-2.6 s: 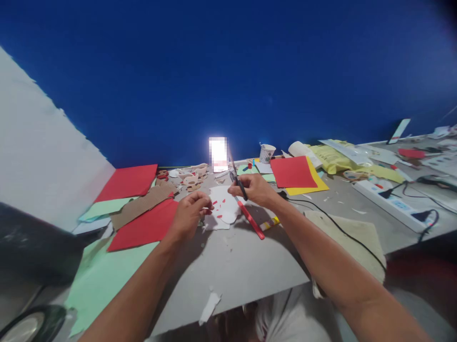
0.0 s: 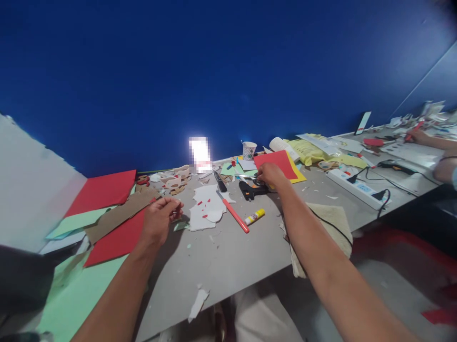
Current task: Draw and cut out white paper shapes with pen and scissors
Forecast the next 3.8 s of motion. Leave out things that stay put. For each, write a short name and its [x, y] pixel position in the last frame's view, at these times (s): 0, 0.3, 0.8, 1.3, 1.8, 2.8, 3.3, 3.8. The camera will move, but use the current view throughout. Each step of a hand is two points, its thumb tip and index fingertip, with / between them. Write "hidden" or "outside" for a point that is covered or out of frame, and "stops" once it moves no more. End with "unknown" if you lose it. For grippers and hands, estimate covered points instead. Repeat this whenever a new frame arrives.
small white paper cutout: hidden hidden hidden [207, 190] [197, 203] [194, 206] [194, 210] [196, 214]
left hand: [182, 202]/[178, 205] [184, 204]/[182, 207] [186, 203]/[184, 207] [190, 203]/[186, 208] [193, 205]/[191, 210] [190, 204]/[180, 203] [192, 204]/[184, 202] [196, 205]/[189, 203]
right hand: [262, 179]/[260, 179] [254, 173]/[254, 173] [211, 220]/[215, 213] [209, 192]/[214, 194] [199, 207]/[204, 209] [191, 213]/[200, 214] [195, 215]/[199, 214] [198, 210]/[203, 216]

